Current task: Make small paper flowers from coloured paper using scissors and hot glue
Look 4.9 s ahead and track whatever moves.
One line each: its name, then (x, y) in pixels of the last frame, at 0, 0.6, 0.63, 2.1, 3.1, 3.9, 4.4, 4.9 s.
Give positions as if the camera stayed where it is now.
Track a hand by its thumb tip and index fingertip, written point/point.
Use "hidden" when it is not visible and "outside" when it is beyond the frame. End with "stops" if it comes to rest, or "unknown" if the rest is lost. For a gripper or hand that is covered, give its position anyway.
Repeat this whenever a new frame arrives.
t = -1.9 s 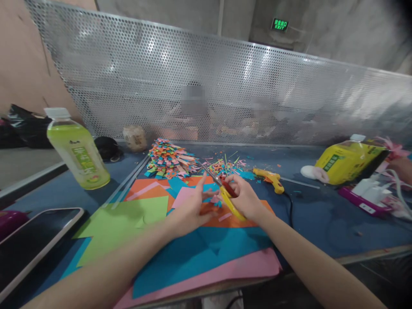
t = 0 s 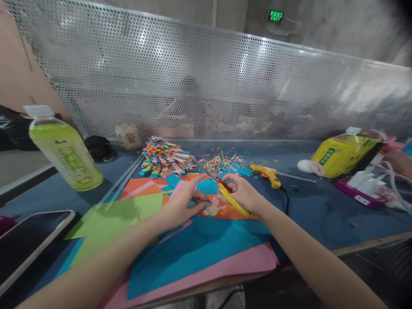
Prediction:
scissors with yellow and red handles: (220, 185) (219, 186) (219, 186) (224, 178) (222, 181) (223, 188) (211, 184) (211, 184)
small pink paper piece: (216, 202) (214, 203) (214, 203) (217, 193) (214, 198) (207, 194) (207, 192) (213, 191)
bunch of small blue and green paper cutouts: (211, 209) (211, 212) (211, 212) hidden hidden (202, 200) stops
left hand: (207, 203)/(208, 176) (209, 208)/(209, 179) (209, 208)/(209, 179) (205, 201)/(209, 193) (216, 203)/(214, 201) (200, 199)/(208, 196) (197, 197)/(207, 197) (207, 196)/(207, 175)
right hand: (215, 199)/(222, 186) (215, 200)/(219, 188) (215, 200)/(219, 188) (216, 191)/(226, 180) (212, 196)/(223, 181) (228, 198)/(231, 189) (207, 197)/(206, 207) (212, 192)/(217, 199)

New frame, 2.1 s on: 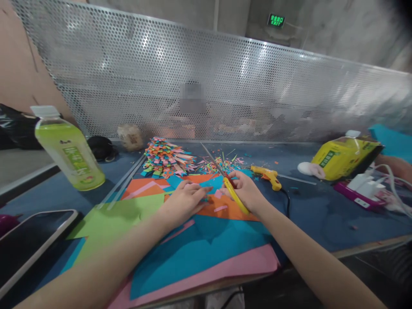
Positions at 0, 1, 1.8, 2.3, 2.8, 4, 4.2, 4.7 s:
scissors with yellow and red handles: (227, 179) (224, 182) (224, 189) (214, 185) stops
small pink paper piece: (218, 194) (216, 199) (209, 195) (209, 193) (215, 192) (212, 192) (211, 193) (213, 197)
left hand: (207, 202)/(211, 194) (218, 204)/(216, 202) (202, 200)/(210, 197) (200, 198)/(209, 198) (209, 197)/(209, 176) (211, 191)/(211, 182) (209, 188)/(212, 182) (212, 194)/(211, 183)
right hand: (218, 192)/(228, 181) (214, 197)/(225, 183) (229, 200)/(232, 191) (210, 197)/(208, 208) (214, 193)/(219, 200) (211, 197)/(212, 204) (210, 198)/(214, 204) (212, 201)/(217, 207)

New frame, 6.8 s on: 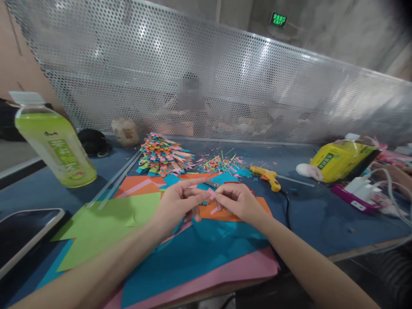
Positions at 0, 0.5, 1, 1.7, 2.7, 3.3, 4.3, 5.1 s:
scissors with yellow and red handles: (214, 185) (214, 185) (222, 189) (226, 184) (218, 196) stops
small pink paper piece: (211, 194) (211, 194) (201, 188) (198, 183) (188, 178) stops
left hand: (210, 194)/(208, 185) (213, 199)/(207, 183) (206, 189)/(200, 186) (200, 185)/(199, 184) (191, 178)/(182, 174) stops
right hand: (215, 197)/(214, 205) (213, 197)/(217, 207) (232, 196)/(234, 189) (244, 192)/(237, 183) (214, 208)/(215, 209) (214, 208)/(214, 209) (214, 211)/(217, 213) (213, 208)/(216, 212)

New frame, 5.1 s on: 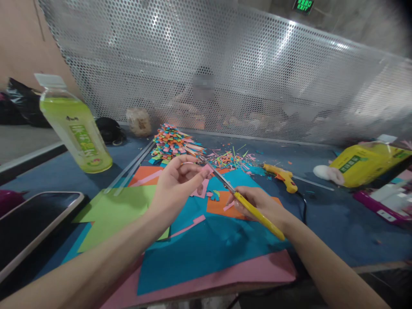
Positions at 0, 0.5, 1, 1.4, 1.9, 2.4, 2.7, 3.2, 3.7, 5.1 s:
scissors with yellow and red handles: (234, 192) (235, 193) (234, 192) (238, 184) (237, 181) (235, 183) (235, 183) (237, 180) (243, 176) (238, 182)
small pink paper piece: (207, 170) (207, 170) (208, 170) (208, 170) (203, 181) (203, 182) (205, 179) hidden hidden hidden
left hand: (210, 171)/(197, 163) (210, 172)/(199, 163) (210, 172)/(198, 162) (210, 171)/(199, 164) (204, 181)/(205, 184) (197, 188)/(208, 179) (199, 187)/(213, 176) (194, 179)/(201, 165) (205, 158)/(214, 150) (228, 195)/(226, 180)
right hand: (229, 203)/(229, 207) (229, 207)/(230, 207) (229, 207)/(238, 211) (231, 189)/(243, 201) (234, 186)/(242, 186) (235, 188)/(240, 186) (235, 189)/(239, 184) (239, 186)/(247, 185) (246, 181)/(253, 183) (234, 192)/(233, 179)

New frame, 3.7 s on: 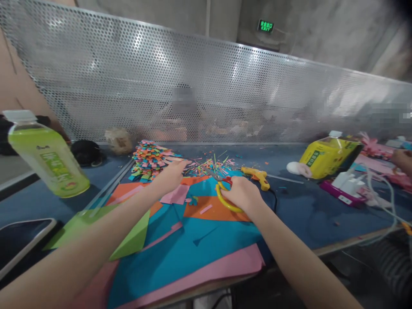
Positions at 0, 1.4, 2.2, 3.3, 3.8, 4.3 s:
scissors with yellow and red handles: (219, 183) (210, 190) (217, 185) (208, 199) stops
small pink paper piece: hidden hidden (201, 197) (179, 179) stops
left hand: (183, 171)/(191, 163) (200, 203)/(199, 189) (204, 201)/(202, 193) (181, 180)/(181, 183) stops
right hand: (222, 187)/(230, 188) (206, 200)/(205, 188) (203, 197)/(212, 192) (199, 209)/(207, 212) (200, 209)/(209, 212) (199, 208)/(212, 212)

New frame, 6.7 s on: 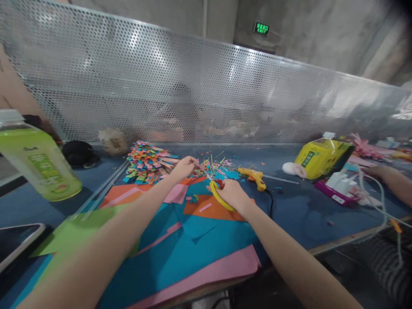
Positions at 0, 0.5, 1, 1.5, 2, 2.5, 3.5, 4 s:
scissors with yellow and red handles: (213, 182) (213, 185) (204, 192) (203, 206) stops
small pink paper piece: (195, 163) (184, 168) (174, 182) (164, 179) (171, 184) stops
left hand: (202, 163)/(203, 162) (188, 167)/(187, 169) (175, 183)/(175, 184) (165, 181)/(162, 183) (171, 185)/(169, 188) stops
right hand: (210, 187)/(220, 193) (212, 189)/(218, 193) (201, 199)/(211, 203) (196, 216)/(207, 216) (194, 220)/(202, 220) (193, 219)/(202, 220) (197, 221)/(208, 222) (198, 219)/(211, 221)

